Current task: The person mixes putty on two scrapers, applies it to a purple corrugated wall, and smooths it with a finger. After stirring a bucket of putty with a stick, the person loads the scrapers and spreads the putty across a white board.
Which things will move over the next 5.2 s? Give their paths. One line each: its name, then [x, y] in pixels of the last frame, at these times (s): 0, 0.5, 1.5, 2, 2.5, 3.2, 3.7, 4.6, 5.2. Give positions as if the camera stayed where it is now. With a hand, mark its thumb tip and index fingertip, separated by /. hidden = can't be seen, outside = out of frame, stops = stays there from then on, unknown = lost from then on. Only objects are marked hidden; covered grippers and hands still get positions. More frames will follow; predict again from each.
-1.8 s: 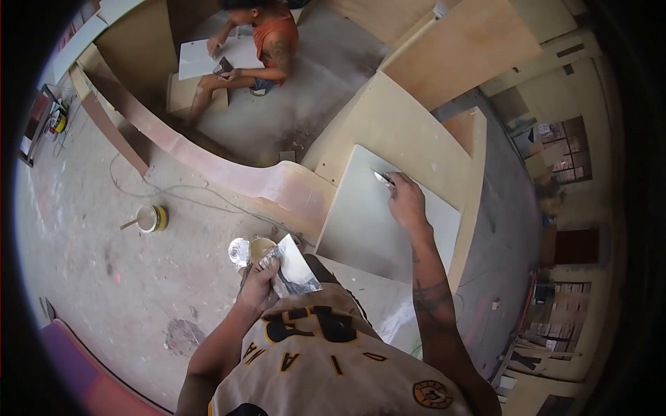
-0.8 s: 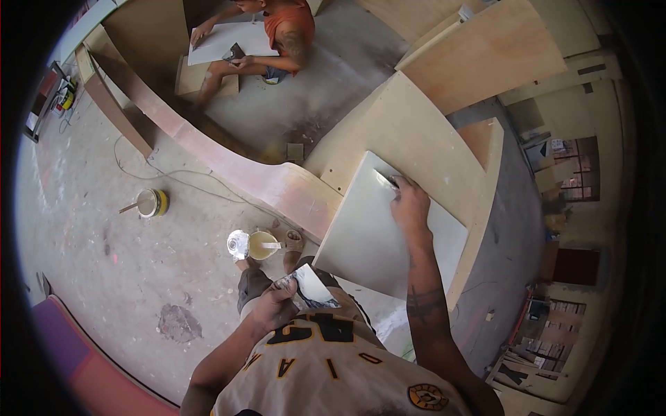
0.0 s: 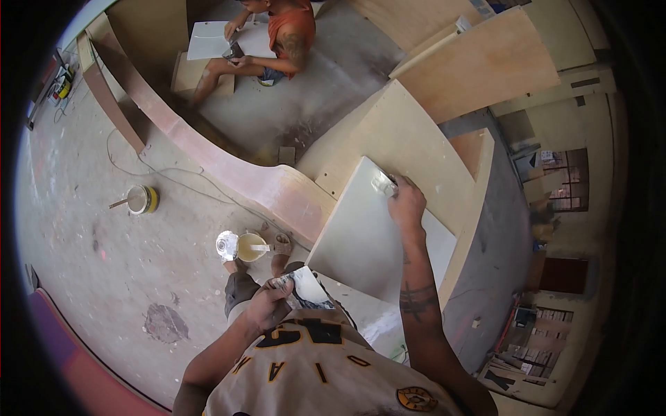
wide metal putty scraper: [307, 289] [308, 289] [306, 289] [300, 287] [300, 281] [297, 279] [298, 282] stops
dark metal putty scraper: [384, 183] [385, 185] [384, 182] [378, 191] [350, 232] [332, 291] [389, 226] [401, 193] [397, 193]
left hand: [290, 282]/[302, 273] [292, 282]/[304, 274] [291, 280]/[304, 272] [285, 273]/[299, 266] [285, 269]/[300, 261] stops
right hand: [398, 190]/[395, 176] [395, 198]/[395, 182] [395, 194]/[393, 177] [393, 205]/[385, 190] [368, 247]/[359, 229] [349, 302]/[338, 287] [399, 245]/[396, 224] [409, 211]/[410, 191] [405, 209]/[408, 188]

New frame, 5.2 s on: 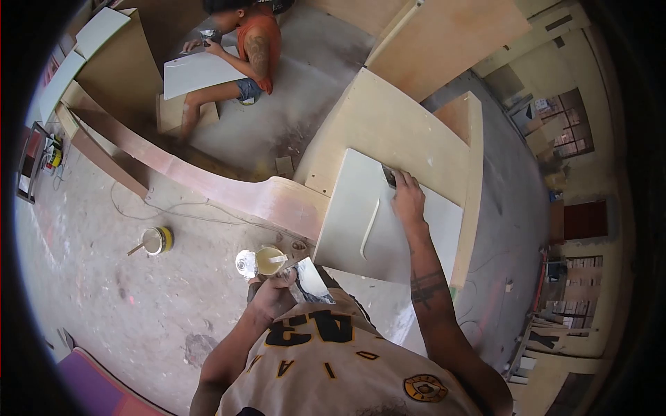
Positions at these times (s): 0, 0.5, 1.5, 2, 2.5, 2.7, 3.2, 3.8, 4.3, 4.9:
dark metal putty scraper: [388, 176] [378, 202] [402, 245] [406, 193] [415, 188] [415, 189] [415, 188] [402, 202] [381, 263] [424, 236]
right hand: [399, 190]/[397, 169] [397, 216]/[385, 200] [417, 257]/[406, 239] [416, 209]/[413, 188] [429, 202]/[425, 185] [428, 201]/[424, 184] [427, 200]/[422, 182] [419, 214]/[407, 199] [398, 271]/[385, 257] [435, 246]/[427, 231]

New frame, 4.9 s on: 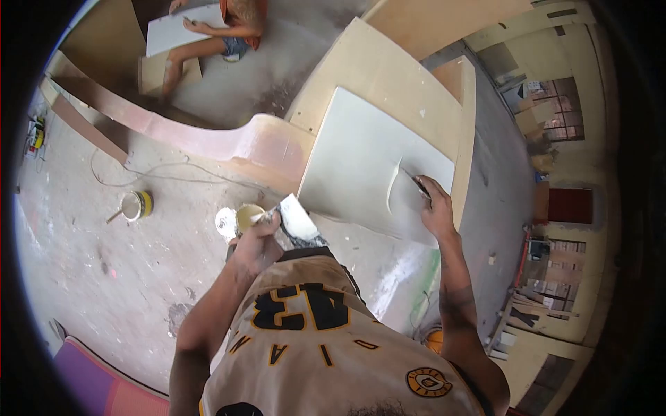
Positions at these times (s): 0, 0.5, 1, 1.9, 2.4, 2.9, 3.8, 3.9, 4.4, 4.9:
wide metal putty scraper: [298, 224] [302, 225] [316, 233] [321, 232] [323, 234] [321, 231] [329, 255] [341, 269] [395, 278] [470, 268]
dark metal putty scraper: [416, 183] [411, 150] [421, 144] [427, 147] [411, 145] [390, 197] [431, 232] [431, 247] [425, 268] [462, 273]
left hand: [276, 211]/[291, 204] [283, 225]/[290, 204] [299, 230]/[306, 209] [302, 228]/[309, 208] [305, 229]/[316, 206] [302, 224]/[313, 207] [311, 243]/[323, 237] [323, 256]/[335, 251] [382, 268]/[392, 255] [465, 288]/[472, 270]
right hand: [428, 195]/[420, 178] [419, 166]/[419, 145] [430, 160]/[430, 141] [435, 159]/[433, 143] [424, 159]/[418, 145] [409, 208]/[397, 193] [436, 247]/[437, 233] [439, 261]/[437, 243] [421, 275]/[416, 273] [466, 260]/[459, 260]

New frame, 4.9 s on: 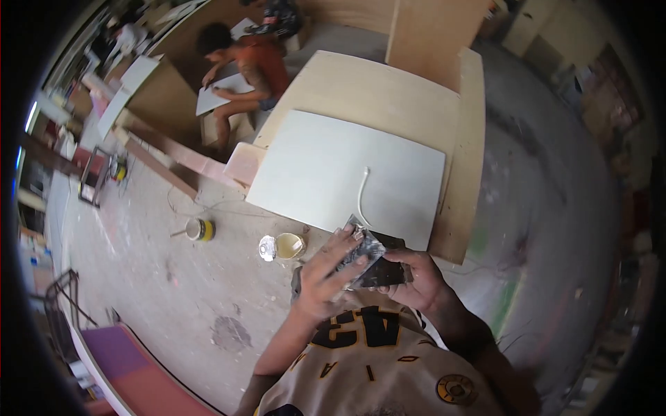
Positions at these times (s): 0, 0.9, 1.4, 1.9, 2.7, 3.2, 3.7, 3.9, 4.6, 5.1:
wide metal putty scraper: [360, 250] [299, 242] [290, 236] [285, 236] [292, 244] [300, 246] [309, 247] [307, 241] [307, 244] [368, 291]
dark metal putty scraper: [383, 268] [397, 155] [402, 150] [405, 147] [413, 145] [390, 150] [359, 185] [354, 209] [396, 251] [369, 335]
left hand: [356, 282]/[365, 252] [273, 238]/[298, 230] [261, 228]/[289, 220] [262, 227]/[284, 220] [263, 231]/[292, 225] [271, 233]/[301, 229] [282, 233]/[310, 227] [279, 227]/[306, 220] [281, 237]/[305, 227] [354, 277]/[375, 280]
right hand: [388, 248]/[372, 247] [410, 169]/[401, 149] [416, 158]/[410, 143] [417, 155]/[410, 140] [419, 149]/[417, 140] [401, 154]/[396, 145] [377, 190]/[364, 183] [375, 212]/[361, 204] [410, 256]/[397, 245] [362, 347]/[358, 346]

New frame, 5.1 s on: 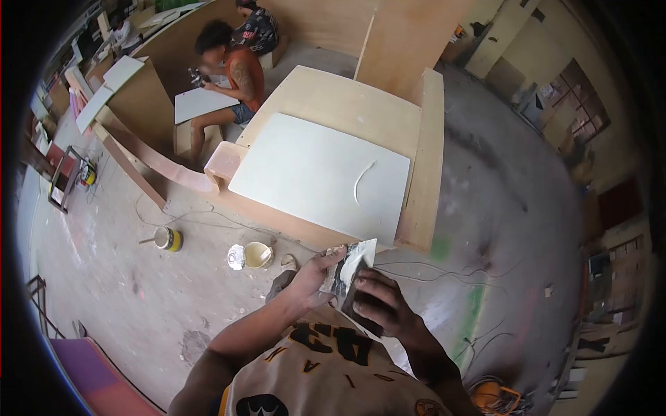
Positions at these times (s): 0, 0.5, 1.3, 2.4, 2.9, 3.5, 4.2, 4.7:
wide metal putty scraper: [352, 265] [344, 208] [283, 230] [314, 239] [320, 239] [318, 238] [312, 230] [337, 265]
dark metal putty scraper: [361, 296] [410, 238] [392, 157] [395, 158] [389, 158] [364, 177] [360, 245] [399, 244]
left hand: [338, 252]/[357, 256] [318, 218]/[325, 198] [259, 233]/[276, 234] [295, 229]/[311, 235] [301, 231]/[312, 232] [296, 227]/[315, 229] [288, 222]/[312, 220] [312, 250]/[335, 246]
right hand: [353, 314]/[353, 304] [414, 254]/[421, 236] [401, 169]/[393, 154] [407, 165]/[402, 153] [400, 164]/[397, 153] [382, 183]/[369, 173] [378, 248]/[362, 237] [408, 264]/[401, 241]

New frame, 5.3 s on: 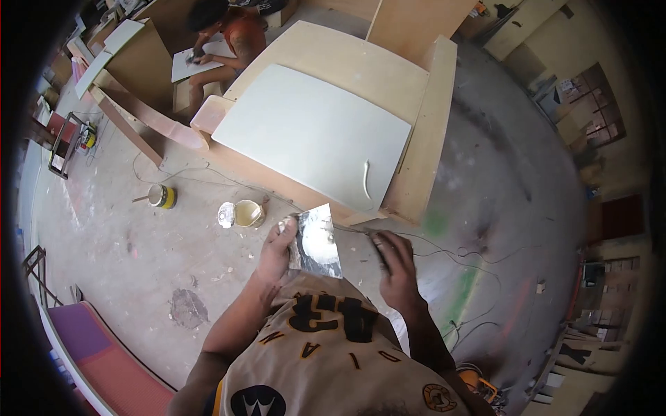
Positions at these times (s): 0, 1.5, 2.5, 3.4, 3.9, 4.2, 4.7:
wide metal putty scraper: [316, 242] [290, 189] [290, 190] [291, 197] [308, 218] [334, 235] [298, 198]
dark metal putty scraper: [378, 250] [403, 126] [400, 126] [370, 189] [385, 227] [323, 258] [381, 184]
left hand: [292, 221]/[312, 218] [270, 177]/[285, 178] [272, 178]/[286, 178] [272, 178]/[286, 183] [286, 197]/[311, 205] [318, 214]/[337, 228] [276, 170]/[299, 178]
right hand: [378, 261]/[372, 239] [414, 136]/[409, 121] [411, 134]/[407, 120] [384, 206]/[377, 185] [390, 247]/[388, 219] [320, 290]/[310, 270] [393, 205]/[384, 175]

